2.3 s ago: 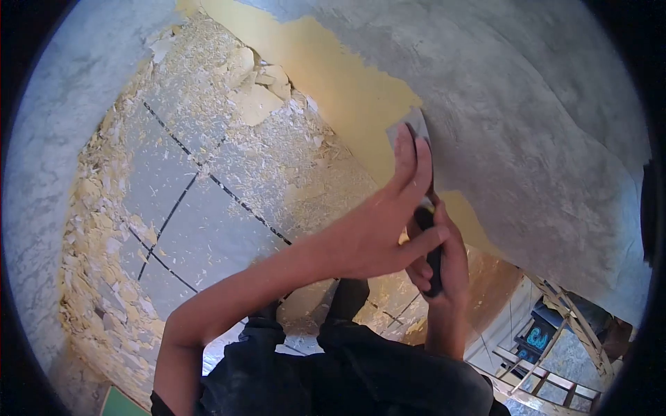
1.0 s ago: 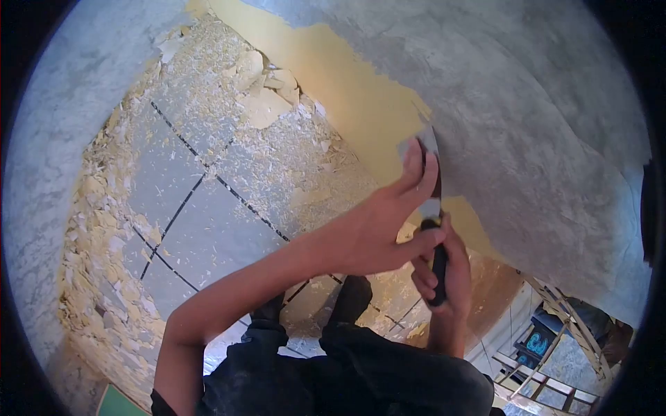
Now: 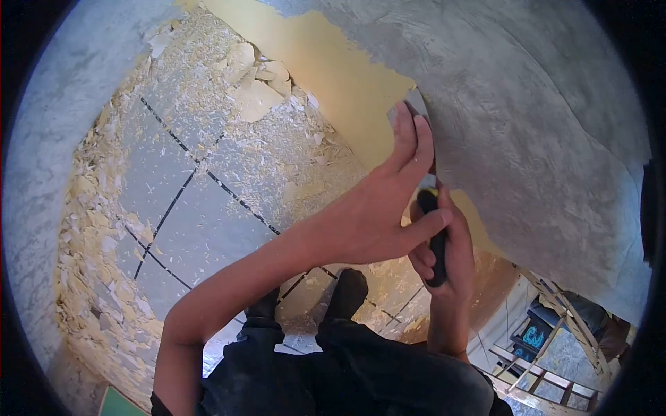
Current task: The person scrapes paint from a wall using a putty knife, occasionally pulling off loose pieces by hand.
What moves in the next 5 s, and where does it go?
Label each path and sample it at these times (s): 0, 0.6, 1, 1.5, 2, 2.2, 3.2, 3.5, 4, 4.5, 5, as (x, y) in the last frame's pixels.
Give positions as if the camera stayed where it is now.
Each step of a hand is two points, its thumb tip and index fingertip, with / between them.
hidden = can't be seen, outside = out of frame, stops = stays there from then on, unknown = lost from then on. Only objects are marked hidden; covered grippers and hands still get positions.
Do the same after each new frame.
putty knife with black and yellow handle: (427, 182) (422, 169) (406, 166) (434, 213) (434, 191) (438, 207) (436, 209) (436, 205) (438, 195) (440, 194) (442, 208)
left hand: (443, 219)/(429, 123) (448, 209)/(414, 103) (429, 186)/(404, 98) (437, 244)/(454, 189) (435, 232)/(462, 167) (439, 239)/(470, 179) (444, 249)/(469, 174) (446, 245)/(468, 166) (445, 242)/(468, 161) (451, 245)/(471, 164) (445, 246)/(473, 170)
right hand: (446, 190)/(420, 172) (446, 181)/(417, 166) (425, 172)/(400, 151) (432, 231)/(421, 210) (430, 220)/(420, 191) (433, 230)/(431, 201) (424, 209)/(435, 178) (434, 222)/(438, 193) (435, 223)/(447, 190) (443, 218)/(452, 186) (443, 224)/(446, 197)

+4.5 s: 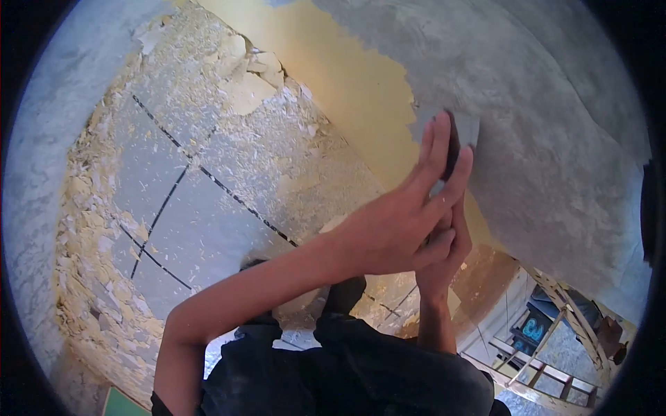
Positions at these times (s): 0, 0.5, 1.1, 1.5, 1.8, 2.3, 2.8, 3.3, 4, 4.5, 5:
putty knife with black and yellow handle: (438, 186) (441, 201) (430, 204) (425, 191) (426, 209) (431, 208) (439, 224) (422, 198) (415, 193) (435, 232) (416, 198)
left hand: (450, 240)/(472, 154) (444, 241)/(474, 161) (439, 245)/(460, 165) (433, 242)/(456, 163) (430, 253)/(451, 180) (433, 253)/(453, 182) (438, 273)/(459, 207) (429, 241)/(444, 171) (425, 235)/(431, 158) (434, 272)/(453, 209) (436, 237)/(435, 166)
right hand: (442, 212)/(451, 178) (442, 218)/(445, 189) (437, 218)/(438, 189) (430, 210)/(435, 183) (429, 227)/(431, 200) (430, 224)/(437, 198) (433, 246)/(440, 220) (422, 218)/(427, 190) (415, 210)/(421, 184) (437, 248)/(443, 225) (411, 218)/(413, 191)

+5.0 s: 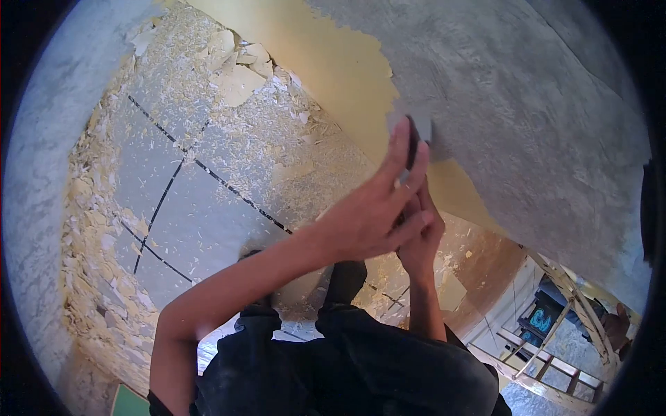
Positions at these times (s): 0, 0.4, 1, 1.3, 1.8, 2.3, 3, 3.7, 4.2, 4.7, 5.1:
putty knife with black and yellow handle: (407, 179) (417, 190) (412, 184) (420, 196) (402, 172) (409, 185) (407, 168) (406, 177) (409, 159) (410, 166) (400, 146)
left hand: (428, 219)/(423, 143) (435, 234)/(439, 162) (429, 225)/(435, 145) (426, 233)/(442, 160) (423, 218)/(423, 133) (426, 223)/(434, 137) (422, 217)/(436, 126) (420, 224)/(442, 133) (428, 208)/(437, 110) (427, 216)/(448, 118) (428, 195)/(428, 84)
right hand: (404, 201)/(407, 173) (418, 214)/(424, 189) (413, 197)/(418, 170) (412, 201)/(417, 170) (397, 195)/(402, 164) (401, 189)/(415, 155) (401, 191)/(411, 161) (401, 195)/(418, 162) (407, 184)/(422, 151) (404, 173)/(418, 143) (398, 171)/(414, 132)

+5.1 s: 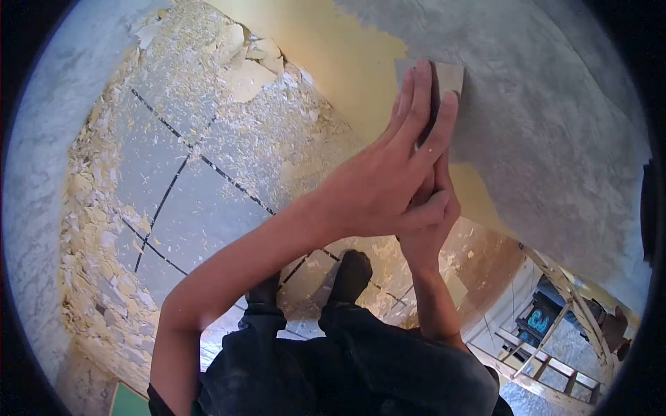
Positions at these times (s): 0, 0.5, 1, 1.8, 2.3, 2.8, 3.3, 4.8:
putty knife with black and yellow handle: (420, 149) (425, 165) (417, 133) (423, 139) (428, 153) (421, 126) (420, 149) (401, 115)
left hand: (447, 198)/(455, 91) (443, 214)/(466, 122) (438, 195)/(452, 89) (446, 203)/(473, 93) (442, 207)/(472, 105) (447, 180)/(456, 60) (443, 204)/(463, 94) (434, 172)/(435, 50)
right hand: (416, 173)/(430, 135) (425, 184)/(444, 148) (412, 166)/(419, 129) (408, 164)/(443, 126) (431, 174)/(447, 135) (428, 154)/(437, 123) (427, 168)/(437, 133) (412, 147)/(426, 114)

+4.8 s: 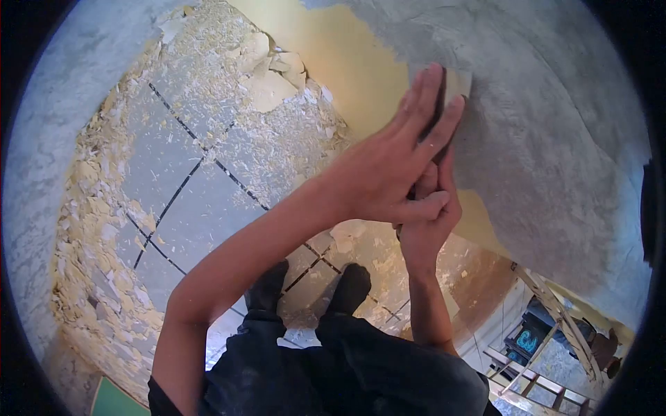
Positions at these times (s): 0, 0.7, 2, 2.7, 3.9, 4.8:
putty knife with black and yellow handle: (423, 146) (423, 156) (413, 197) (409, 193) (395, 202) (410, 205)
left hand: (447, 197)/(461, 95) (442, 197)/(451, 91) (416, 160)/(396, 153) (421, 154)/(413, 158) (385, 130)/(396, 134) (413, 178)/(405, 144)
right hand: (428, 174)/(441, 144) (423, 174)/(434, 141) (417, 209)/(415, 183) (415, 199)/(408, 175) (389, 231)/(375, 219) (399, 228)/(400, 205)

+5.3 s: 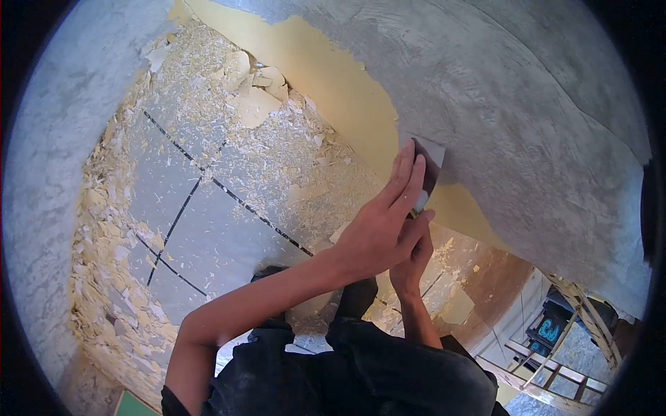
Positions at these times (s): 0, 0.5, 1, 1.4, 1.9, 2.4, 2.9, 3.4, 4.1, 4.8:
putty knife with black and yellow handle: (418, 202) (410, 177) (404, 188) (415, 204) (403, 186) (402, 184) (406, 191) (374, 149) (404, 193) (394, 175)
left hand: (428, 216)/(423, 156) (421, 177)/(411, 124) (417, 194)/(411, 146) (429, 203)/(436, 157) (417, 191)/(412, 138) (419, 192)/(418, 139) (423, 192)/(427, 142) (390, 148)/(384, 91) (419, 203)/(425, 146) (412, 174)/(404, 114)
right hand: (404, 223)/(405, 204) (408, 198)/(410, 175) (414, 208)/(398, 188) (426, 211)/(395, 215) (412, 200)/(385, 216) (417, 201)/(386, 217) (416, 204)/(389, 220) (387, 162)/(364, 179) (407, 209)/(382, 215) (404, 190)/(378, 206)

